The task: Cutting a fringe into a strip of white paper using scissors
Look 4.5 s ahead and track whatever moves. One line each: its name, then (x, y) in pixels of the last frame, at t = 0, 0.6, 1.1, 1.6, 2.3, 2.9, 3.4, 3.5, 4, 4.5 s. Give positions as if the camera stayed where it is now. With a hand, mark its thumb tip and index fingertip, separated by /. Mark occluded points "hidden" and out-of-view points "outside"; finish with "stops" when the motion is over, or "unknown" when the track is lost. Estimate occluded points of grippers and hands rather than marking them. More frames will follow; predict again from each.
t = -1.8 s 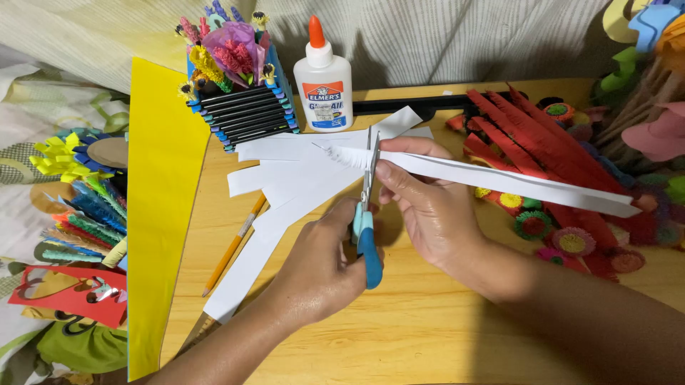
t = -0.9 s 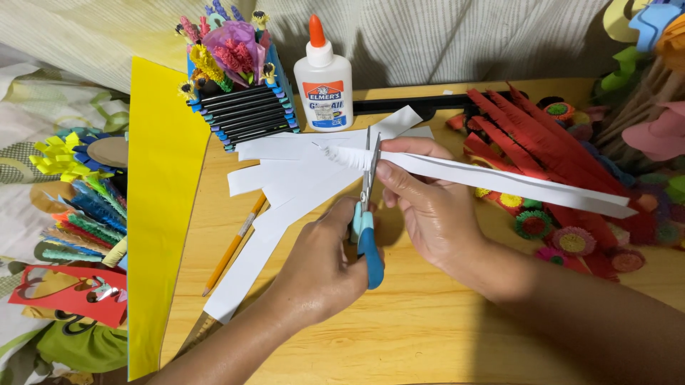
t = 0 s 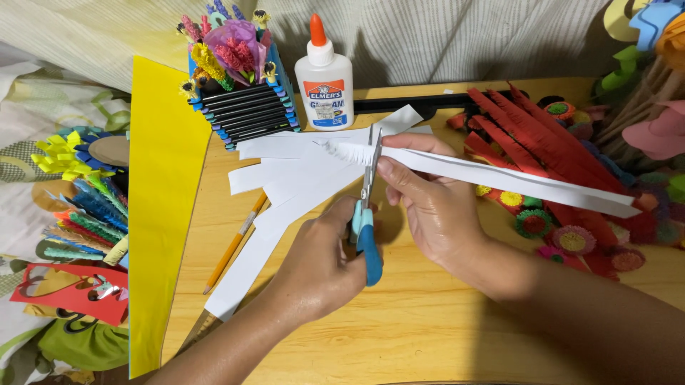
blue-handled scissors: (366, 201) (366, 203) (365, 202) (365, 200) (366, 200) (366, 203) (328, 203) (331, 217) (363, 259) (363, 259)
folded white paper strip with fringe: (479, 173) (475, 173) (475, 172) (473, 172) (475, 173) (470, 172) (506, 143) (501, 142) (464, 165) (459, 187)
left hand: (364, 250)/(372, 233) (377, 251)/(383, 230) (373, 249)/(377, 227) (369, 246)/(376, 231) (363, 251)/(370, 238) (378, 251)/(383, 230) (298, 241)/(302, 190) (299, 248)/(299, 208) (326, 217)/(320, 235) (341, 191)/(342, 178)
right hand: (381, 166)/(387, 146) (381, 168)/(387, 148) (381, 166)/(387, 146) (379, 166)/(385, 147) (382, 165)/(386, 146) (379, 168)/(386, 150) (413, 127)/(417, 111) (410, 131)/(412, 113) (385, 162)/(383, 152) (360, 184)/(367, 171)

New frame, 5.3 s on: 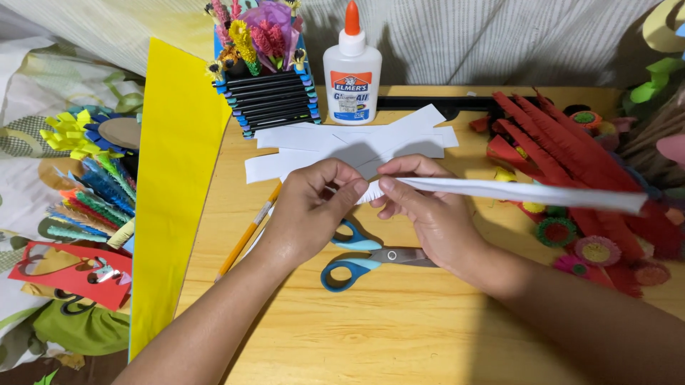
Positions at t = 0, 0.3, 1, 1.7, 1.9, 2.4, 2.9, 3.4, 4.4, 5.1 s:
folded white paper strip with fringe: (492, 189) (490, 165) (473, 168) (478, 172) (471, 165) (467, 167) (483, 172) (484, 171) (460, 162) (460, 165)
left hand: (360, 185)/(364, 189) (368, 191)/(368, 194) (363, 187)/(367, 196) (361, 187)/(363, 195) (358, 185)/(362, 193) (353, 189)/(356, 193) (357, 196)/(362, 203) (353, 196)/(358, 203) (354, 192)/(361, 204) (347, 181)/(352, 195)
right hand: (382, 182)/(382, 171) (386, 176)/(380, 173) (365, 205)/(365, 187) (361, 212)/(362, 170) (362, 213)/(360, 172) (365, 207)/(364, 170) (359, 216)/(360, 178) (355, 220)/(356, 177) (357, 226)/(352, 192) (365, 202)/(361, 170)

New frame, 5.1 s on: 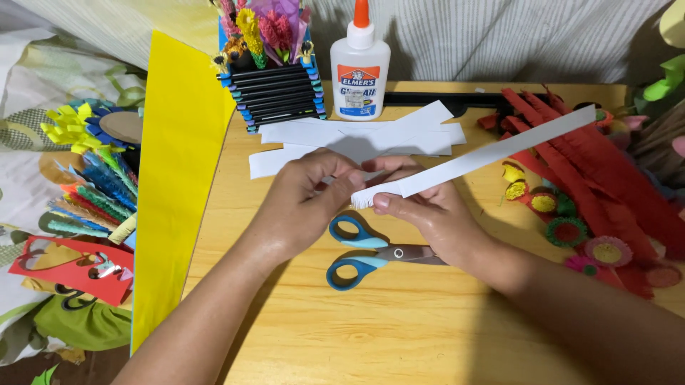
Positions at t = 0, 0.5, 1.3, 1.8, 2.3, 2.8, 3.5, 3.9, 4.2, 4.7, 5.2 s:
folded white paper strip with fringe: (472, 160) (468, 160) (460, 169) (454, 172) (457, 169) (447, 167) (449, 165) (446, 165) (433, 159) (430, 159) (442, 151)
left hand: (355, 176)/(360, 190) (364, 190)/(371, 197) (366, 188)/(370, 196) (366, 189)/(372, 201) (367, 191)/(371, 200) (365, 187)/(368, 197) (361, 191)/(368, 201) (360, 187)/(365, 200) stops
right hand: (373, 197)/(368, 165) (371, 211)/(370, 194) (377, 204)/(369, 172) (377, 219)/(368, 193) (376, 210)/(369, 183) (377, 213)/(367, 173) (368, 214)/(364, 169) (367, 210)/(363, 167) (372, 216)/(362, 174) (369, 209)/(361, 169) (390, 194)/(379, 159)

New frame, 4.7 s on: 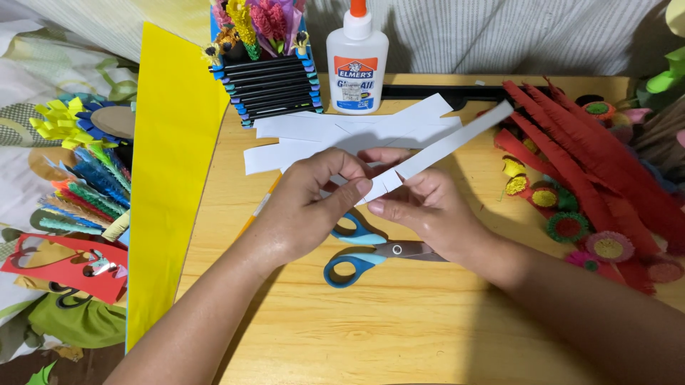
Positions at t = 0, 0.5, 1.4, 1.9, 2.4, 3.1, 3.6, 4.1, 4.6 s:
blue-handled scissors: (382, 251) (382, 251) (386, 250) (378, 237) (400, 195) stops
folded white paper strip with fringe: (430, 155) (442, 147) (483, 148) (529, 127) (559, 118) (513, 152) (514, 158) (516, 159) (519, 161)
left hand: (360, 187)/(364, 195) (359, 185)/(361, 195) (354, 265)/(375, 234) (348, 267)/(351, 254) (396, 245)/(400, 215) (394, 245)/(395, 204) (391, 246)/(393, 203) (387, 247)/(395, 210) (385, 245)/(398, 207)
right hand: (367, 207)/(359, 166) (389, 191)/(378, 156) (419, 152)/(421, 141) (456, 114)/(458, 95) (476, 96)/(487, 86) (433, 148)/(449, 130) (430, 153)/(448, 135) stops

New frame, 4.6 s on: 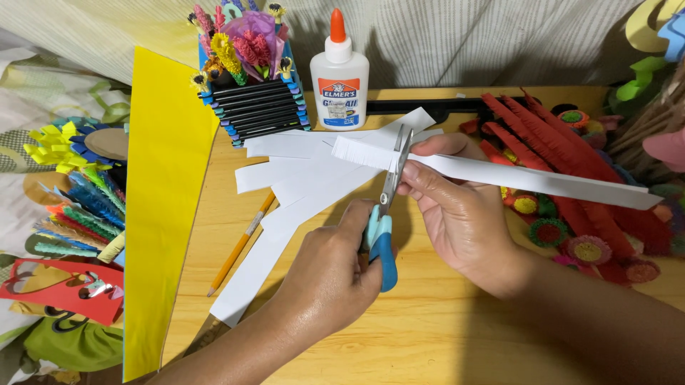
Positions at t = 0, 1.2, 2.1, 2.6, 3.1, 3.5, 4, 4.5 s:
folded white paper strip with fringe: (492, 174) (489, 175) (484, 175) (482, 173) stops
left hand: (372, 259)/(382, 221) (376, 263)/(381, 235) (390, 261)/(377, 242) (384, 261)/(376, 241) (386, 259)/(372, 243) (386, 260)/(370, 247) (384, 261)/(374, 244) (378, 261)/(374, 246)
right hand: (410, 168)/(426, 154) (408, 170)/(421, 155) (404, 171)/(415, 155) stops

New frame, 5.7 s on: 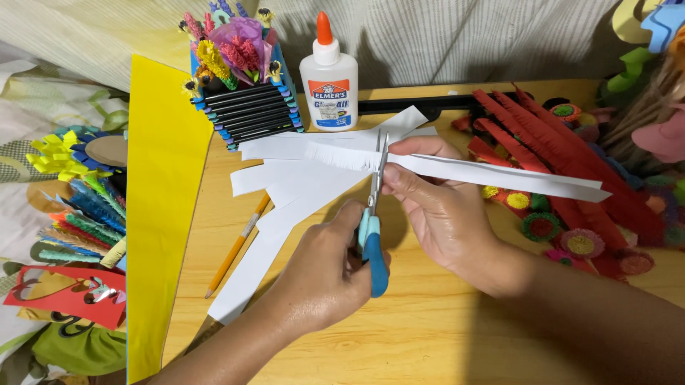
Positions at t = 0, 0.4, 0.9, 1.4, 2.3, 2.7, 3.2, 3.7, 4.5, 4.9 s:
folded white paper strip with fringe: (456, 170) (454, 171) (451, 168) (451, 168) (451, 165) (449, 165) (448, 165) (448, 165) (439, 166) (438, 166)

